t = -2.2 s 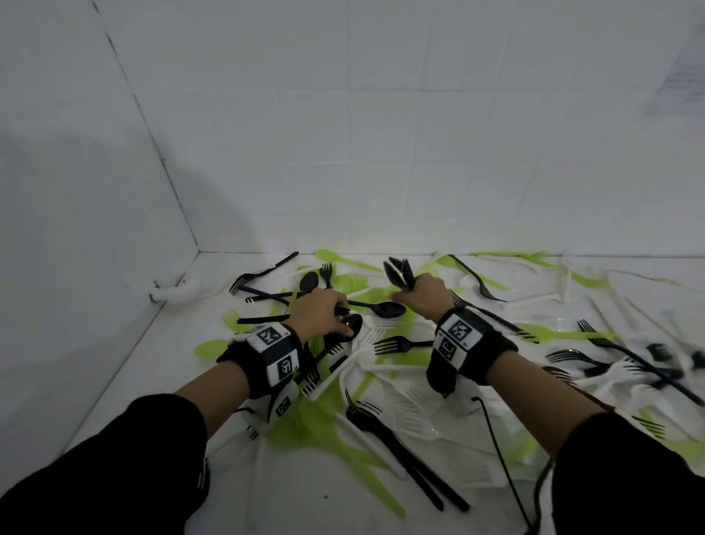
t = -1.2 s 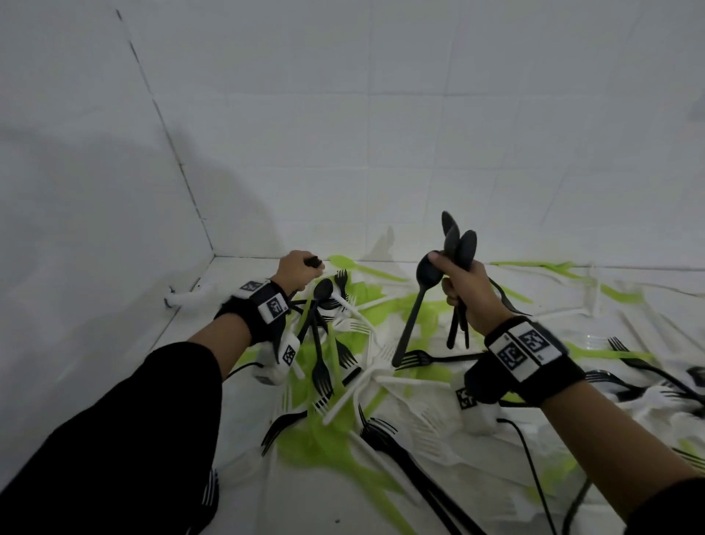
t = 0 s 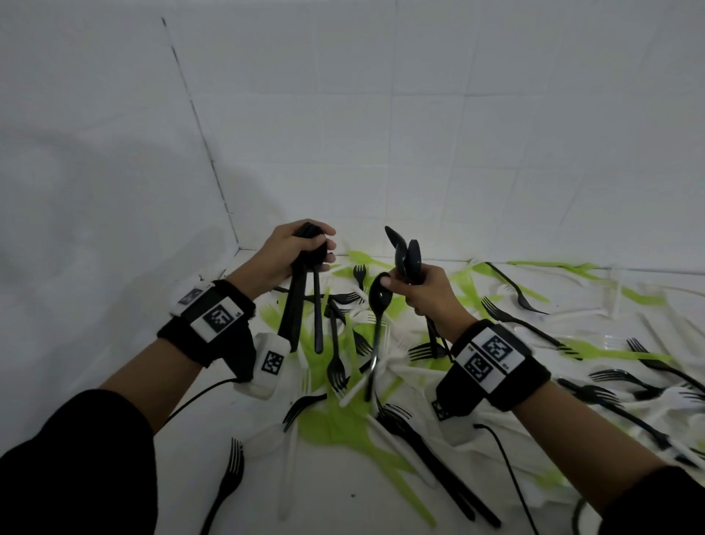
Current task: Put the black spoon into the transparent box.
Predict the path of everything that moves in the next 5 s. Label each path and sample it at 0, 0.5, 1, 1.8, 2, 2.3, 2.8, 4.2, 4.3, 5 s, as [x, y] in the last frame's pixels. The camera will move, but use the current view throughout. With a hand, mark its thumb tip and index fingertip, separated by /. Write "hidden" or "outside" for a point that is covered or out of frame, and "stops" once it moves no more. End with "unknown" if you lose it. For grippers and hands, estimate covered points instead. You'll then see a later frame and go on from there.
stack of black plastic spoons: [301, 285] [340, 325] [373, 360] [363, 364] [338, 373] [354, 365] [361, 366] [370, 352] [364, 351] [581, 389]
small bunch of black plastic spoons: [414, 285] [419, 290] [413, 348] [415, 350] [430, 334] [393, 328] [395, 350] hidden hidden hidden
left hand: [323, 236]/[333, 235] [356, 271]/[362, 274] [356, 304]/[360, 313] [367, 301]/[375, 308] [346, 306]/[352, 318] [331, 294]/[345, 305] [345, 288]/[357, 299] [353, 327]/[355, 313] [355, 327]/[361, 321] [565, 364]/[570, 349]
right hand: [382, 277]/[394, 279] [391, 250]/[400, 261] [373, 323]/[367, 331] [374, 336]/[379, 332] [394, 321]/[401, 317] [377, 345]/[375, 337] [373, 326]/[363, 335] [369, 349]/[374, 368] [370, 353]/[379, 364] [603, 423]/[603, 402]

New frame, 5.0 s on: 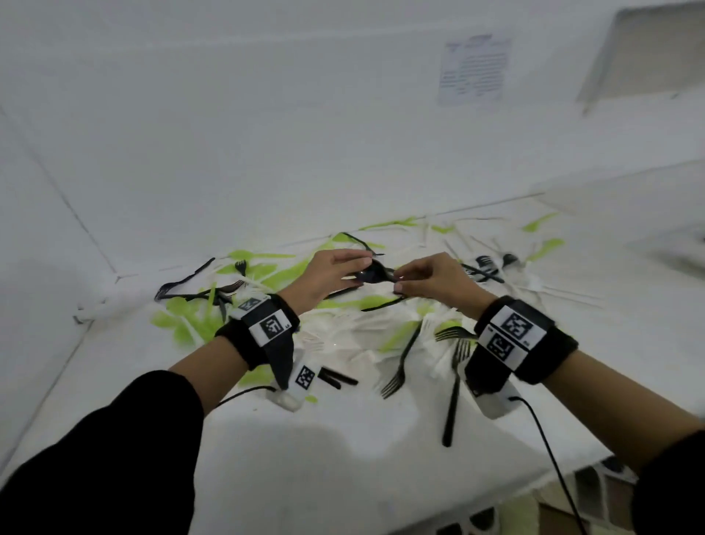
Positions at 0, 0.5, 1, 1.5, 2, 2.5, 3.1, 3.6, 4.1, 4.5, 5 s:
stack of black plastic spoons: [381, 275] [645, 279] outside outside outside outside outside outside outside outside outside
left hand: [368, 262]/[373, 254] [621, 262]/[623, 253] outside outside outside outside outside outside outside outside outside
right hand: [394, 288]/[394, 278] [653, 297]/[651, 284] outside outside outside outside outside outside outside outside outside

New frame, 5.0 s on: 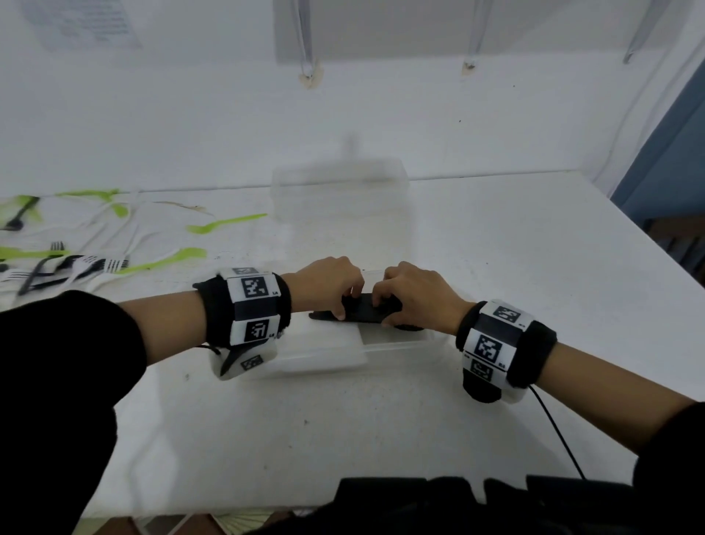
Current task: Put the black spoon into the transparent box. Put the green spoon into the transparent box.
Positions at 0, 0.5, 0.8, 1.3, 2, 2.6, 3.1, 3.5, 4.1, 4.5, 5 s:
stack of black plastic spoons: [363, 310] [365, 308] [372, 307] [370, 308] [361, 309] [311, 321] [260, 333] hidden hidden hidden hidden
left hand: [347, 315]/[356, 292] [321, 312]/[338, 305] [336, 315]/[349, 299] [342, 317]/[348, 297] [336, 311]/[344, 292] [155, 302]/[161, 298] outside outside outside outside outside
right hand: [380, 320]/[374, 303] [397, 312]/[385, 305] [398, 311]/[387, 305] [391, 310]/[387, 310] [381, 307]/[374, 295] [185, 300]/[176, 286] outside outside outside outside outside

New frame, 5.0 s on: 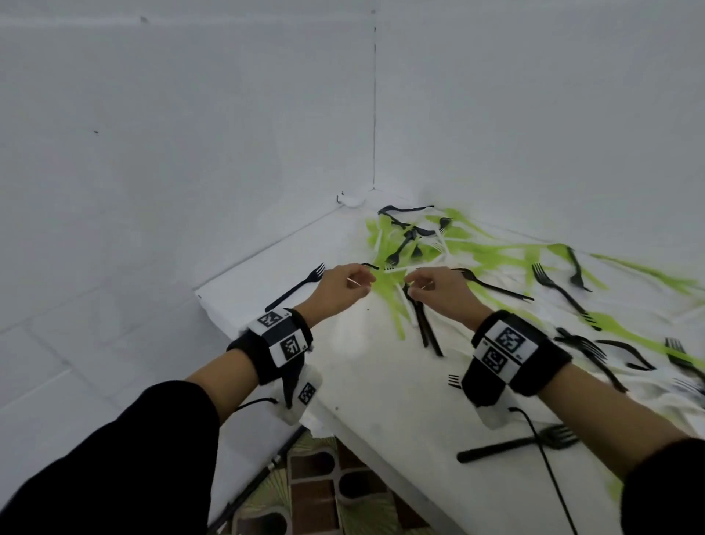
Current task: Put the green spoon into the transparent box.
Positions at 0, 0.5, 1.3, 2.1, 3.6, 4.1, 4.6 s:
stack of green plastic spoons: hidden hidden hidden [383, 200] [380, 257] [373, 250] [373, 221]
small bunch of green plastic spoons: hidden hidden hidden [412, 252] [439, 223] [433, 225] [424, 244]
left hand: [365, 286]/[371, 282] [357, 257]/[362, 254] [368, 277]/[377, 273] [388, 182]/[390, 185] [377, 259]/[387, 262] [368, 262]/[382, 251] [375, 225]/[380, 223]
right hand: [410, 290]/[404, 282] [380, 284]/[387, 277] [412, 234]/[417, 236] [413, 258]/[407, 252] [435, 222]/[445, 238] [420, 229]/[431, 247] [420, 253]/[419, 250]

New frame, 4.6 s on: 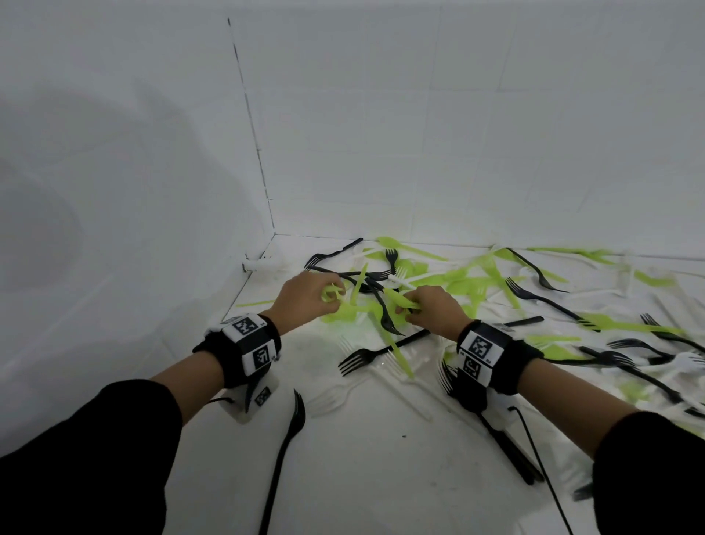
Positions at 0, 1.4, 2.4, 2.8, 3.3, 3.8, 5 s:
stack of green plastic spoons: [333, 296] [309, 274] [327, 293] [333, 288] [360, 271] [375, 305] [380, 318]
small bunch of green plastic spoons: [405, 302] [397, 240] [395, 246] [442, 269] [457, 316] [426, 307] [411, 306]
left hand: [338, 300]/[343, 295] [320, 280]/[299, 277] [339, 319]/[328, 305] [342, 293]/[334, 279] [352, 230]/[354, 241] [389, 280]/[398, 271] [413, 288]/[415, 288]
right hand: [408, 316]/[399, 310] [371, 242]/[392, 254] [368, 246]/[387, 253] [410, 275]/[424, 274] [419, 295]/[434, 300] [417, 264]/[418, 281] [413, 254]/[395, 276]

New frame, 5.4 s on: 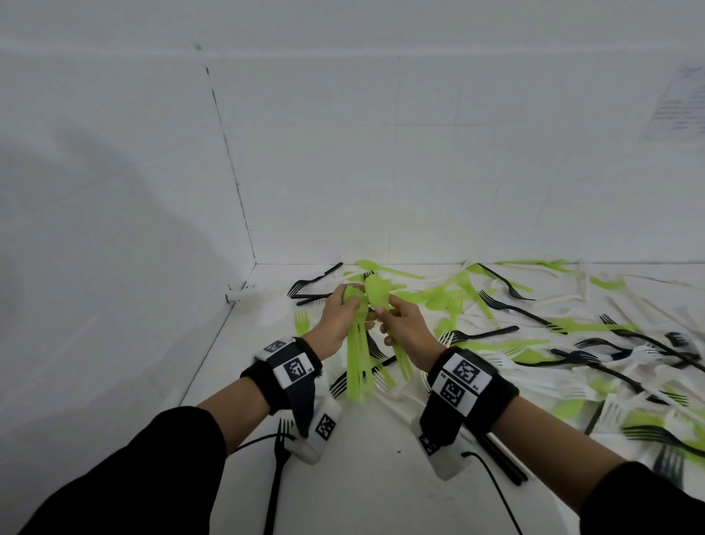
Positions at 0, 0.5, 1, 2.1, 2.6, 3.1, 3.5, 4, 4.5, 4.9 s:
stack of green plastic spoons: [358, 340] [366, 328] [408, 305] outside outside outside outside outside outside outside
left hand: [358, 302]/[366, 291] [364, 290]/[362, 279] [391, 272]/[403, 278] outside outside outside outside outside outside outside
right hand: [376, 305]/[367, 300] [367, 305]/[373, 335] [419, 313]/[412, 320] outside outside outside outside outside outside outside

